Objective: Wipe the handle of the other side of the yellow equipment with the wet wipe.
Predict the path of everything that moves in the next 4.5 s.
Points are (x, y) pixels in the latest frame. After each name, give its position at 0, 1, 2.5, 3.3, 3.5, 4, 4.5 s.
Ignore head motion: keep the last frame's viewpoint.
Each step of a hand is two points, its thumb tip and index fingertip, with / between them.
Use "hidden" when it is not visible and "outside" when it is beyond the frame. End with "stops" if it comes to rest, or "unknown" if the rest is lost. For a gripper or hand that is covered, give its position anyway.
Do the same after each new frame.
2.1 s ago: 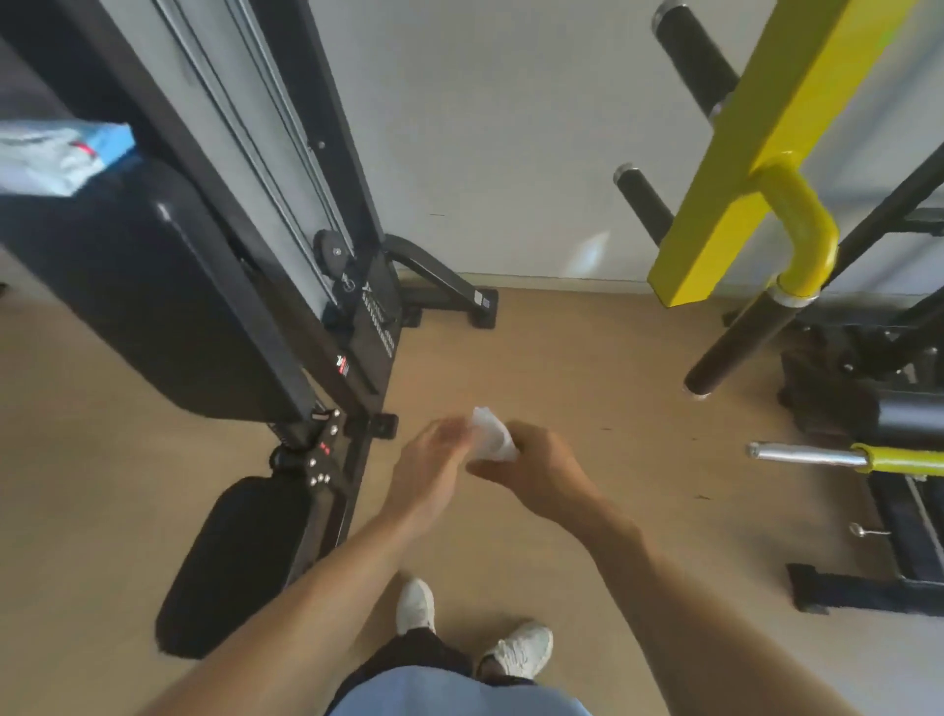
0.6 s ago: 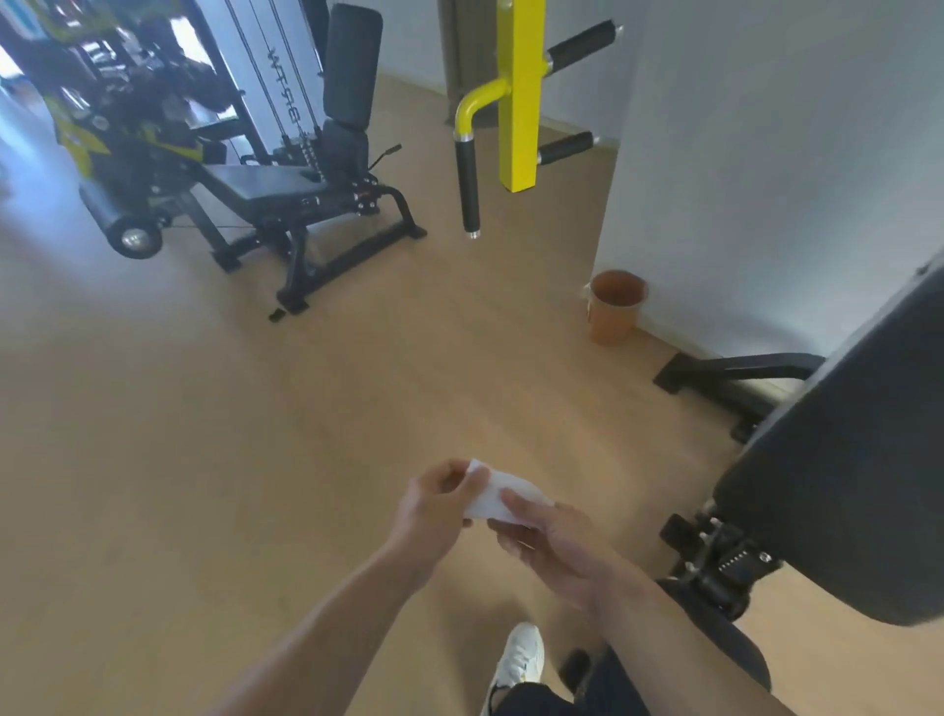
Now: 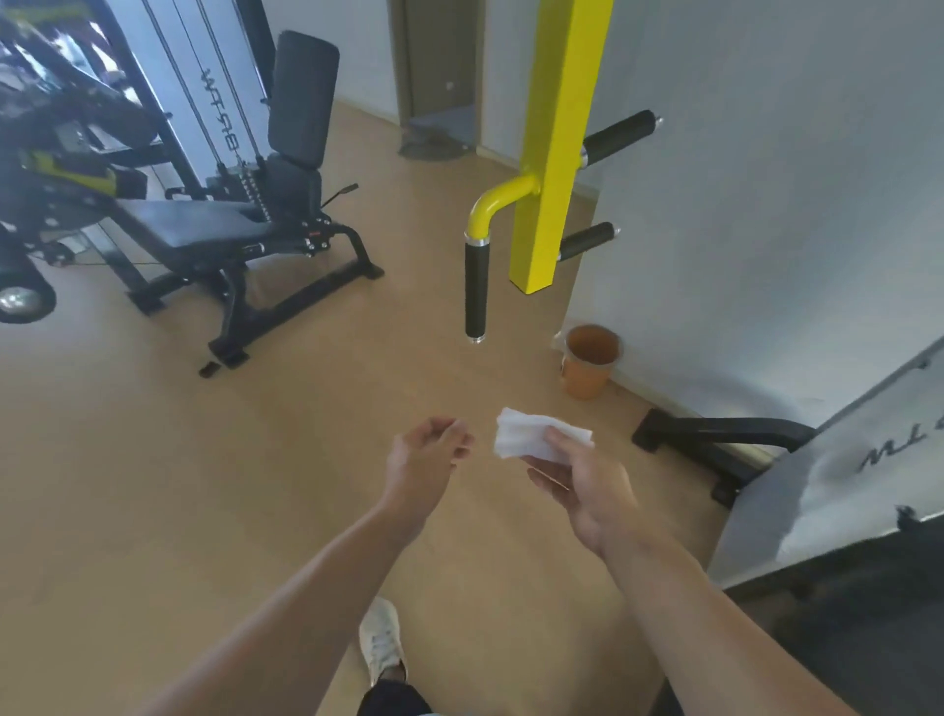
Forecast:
white wet wipe: (537, 437) (473, 241) (475, 308) (474, 326) (469, 357) (379, 253) (444, 208)
left hand: (460, 424)/(468, 428) (493, 188)/(489, 175) (497, 197)/(494, 186) (491, 207)/(493, 189) (433, 239)/(440, 236) (371, 248)/(368, 239) (438, 201)/(435, 191)
right hand: (545, 434)/(542, 431) (451, 236)/(458, 227) (458, 301)/(461, 312) (455, 319)/(464, 328) (449, 360)/(455, 364) (360, 259)/(362, 259) (455, 206)/(447, 211)

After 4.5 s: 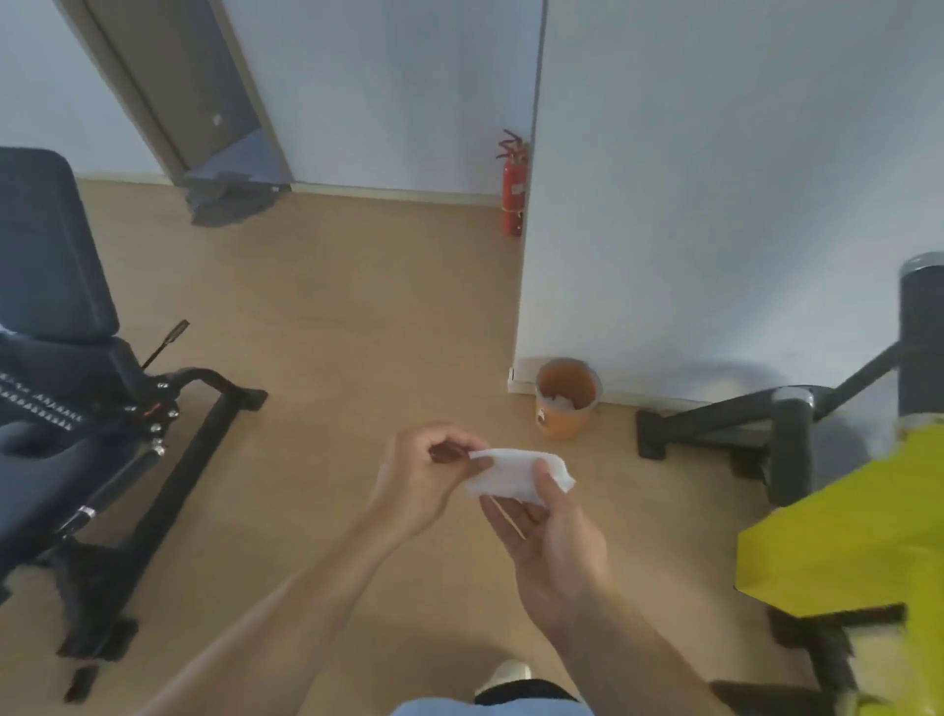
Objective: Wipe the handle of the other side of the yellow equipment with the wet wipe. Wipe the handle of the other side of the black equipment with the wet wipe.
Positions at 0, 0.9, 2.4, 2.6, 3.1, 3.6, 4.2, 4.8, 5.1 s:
white wet wipe: (516, 474) (752, 402) (785, 494) (782, 456) (762, 447) (756, 431) (913, 202) (926, 297) (911, 309)
left hand: (492, 459)/(488, 454) (680, 366)/(682, 371) (800, 393)/(816, 420) (798, 385)/(814, 421) (780, 385)/(800, 401) (772, 388)/(795, 401) (789, 380)/(805, 392) outside outside
right hand: (537, 465)/(510, 465) (673, 391)/(794, 397) (773, 501)/(818, 520) (751, 467)/(819, 487) (761, 449)/(789, 465) (753, 434)/(790, 454) (912, 217)/outside (894, 286)/outside (888, 309)/outside

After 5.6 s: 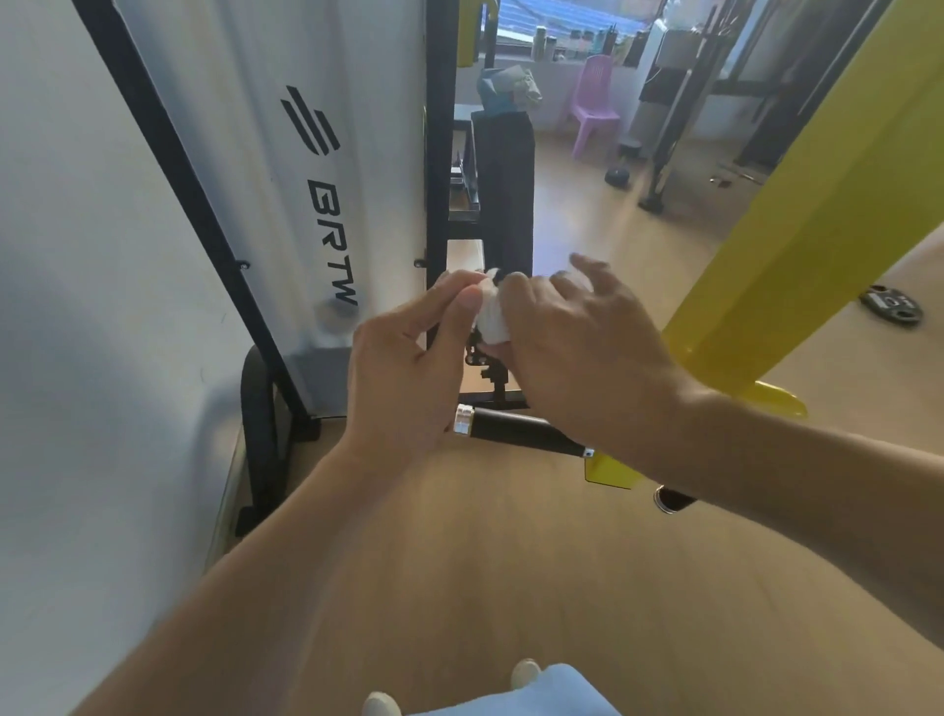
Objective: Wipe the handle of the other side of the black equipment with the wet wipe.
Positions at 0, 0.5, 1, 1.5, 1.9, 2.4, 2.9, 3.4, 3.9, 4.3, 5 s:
white wet wipe: (491, 313) (557, 327) (585, 334) (546, 336) (492, 467) (474, 439) (498, 433) (559, 434) (722, 519) (788, 465) (688, 477)
left hand: (471, 286)/(499, 277) (467, 284)/(488, 278) (469, 282)/(483, 267) (465, 290)/(487, 282) (447, 400)/(445, 372) (460, 417)/(466, 402) (466, 411)/(468, 401) (472, 406)/(478, 398) (541, 465)/(540, 451) (783, 454)/(818, 411) (730, 445)/(782, 371)
right hand: (514, 325)/(539, 302) (590, 339)/(589, 310) (618, 344)/(640, 328) (551, 345)/(571, 326) (492, 458)/(474, 454) (463, 440)/(467, 406) (522, 436)/(523, 406) (587, 440)/(596, 415) (739, 503)/(699, 506) (797, 467)/(756, 462) (677, 475)/(674, 453)

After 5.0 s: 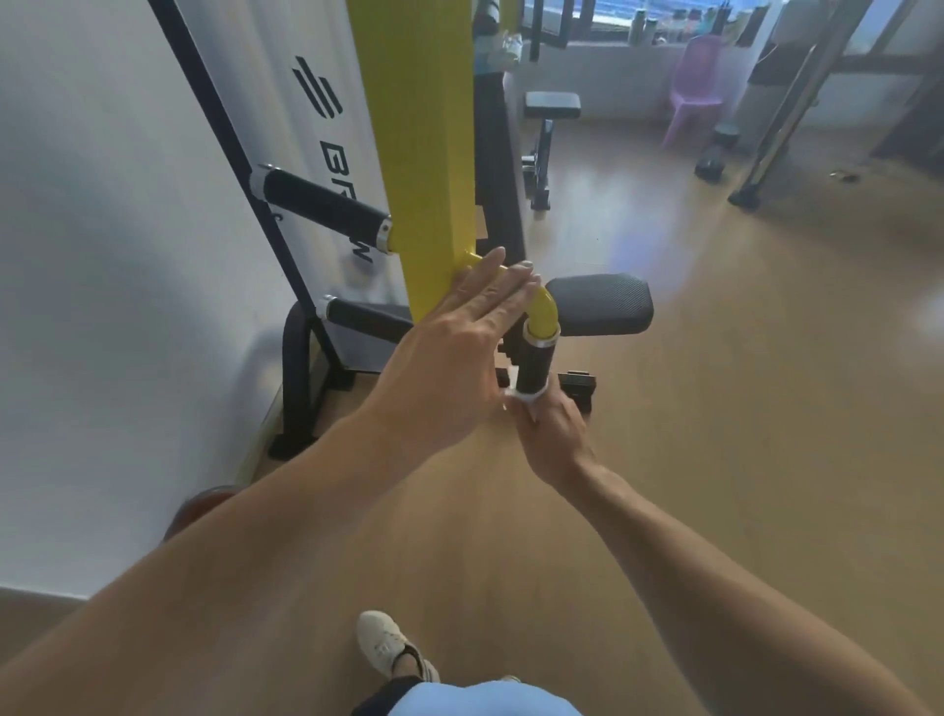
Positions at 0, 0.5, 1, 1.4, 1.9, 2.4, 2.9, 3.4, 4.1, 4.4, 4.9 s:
white wet wipe: (525, 396) (534, 356) (529, 403) (532, 405) (522, 424) (559, 422) (262, 181) (280, 206) (314, 218) (267, 240) (118, 346)
left hand: (487, 332)/(526, 262) (491, 332)/(526, 261) (500, 327)/(526, 265) (501, 336)/(521, 270) (499, 342)/(522, 273) (494, 349)/(497, 263) (244, 202)/(206, 177) (247, 173)/(267, 164) (246, 175)/(263, 176) (246, 197)/(271, 201) (77, 351)/(130, 371)
right hand: (508, 389)/(522, 375) (521, 345)/(537, 340) (504, 393)/(522, 392) (504, 395)/(515, 386) (505, 413)/(513, 397) (552, 406)/(545, 429) (292, 174)/(234, 147) (303, 223)/(281, 175) (317, 236)/(337, 210) (274, 232)/(301, 251) (111, 324)/(120, 344)

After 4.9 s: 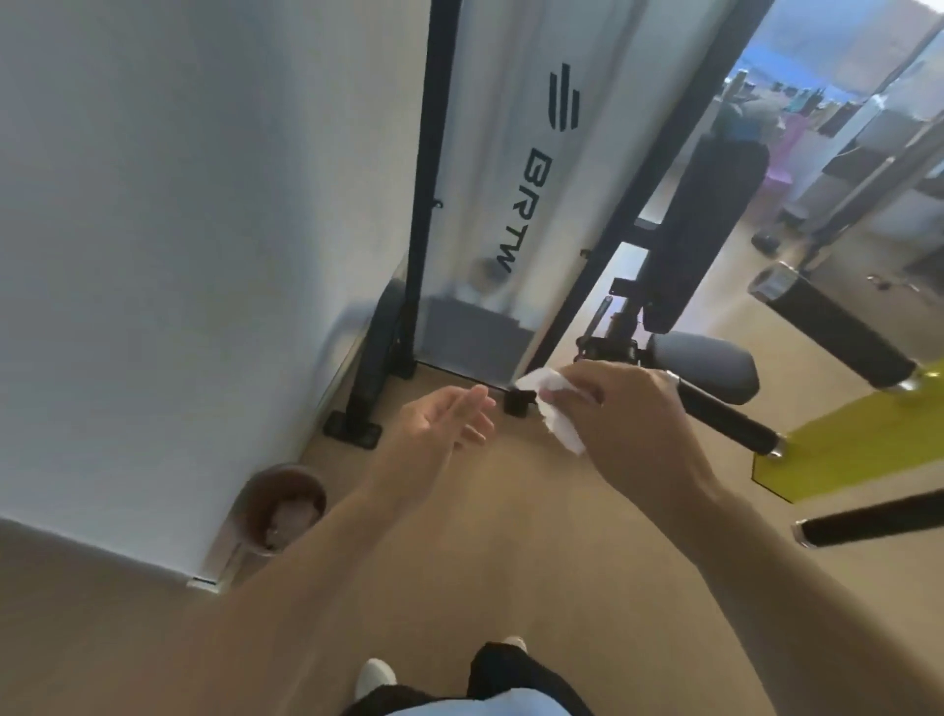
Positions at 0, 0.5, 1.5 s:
white wet wipe: (553, 404) (689, 387) hidden
left hand: (479, 390)/(492, 412) (664, 372)/(670, 352) (675, 384)/(673, 377)
right hand: (554, 380)/(549, 400) (705, 380)/(692, 375) (753, 452)/(766, 437)

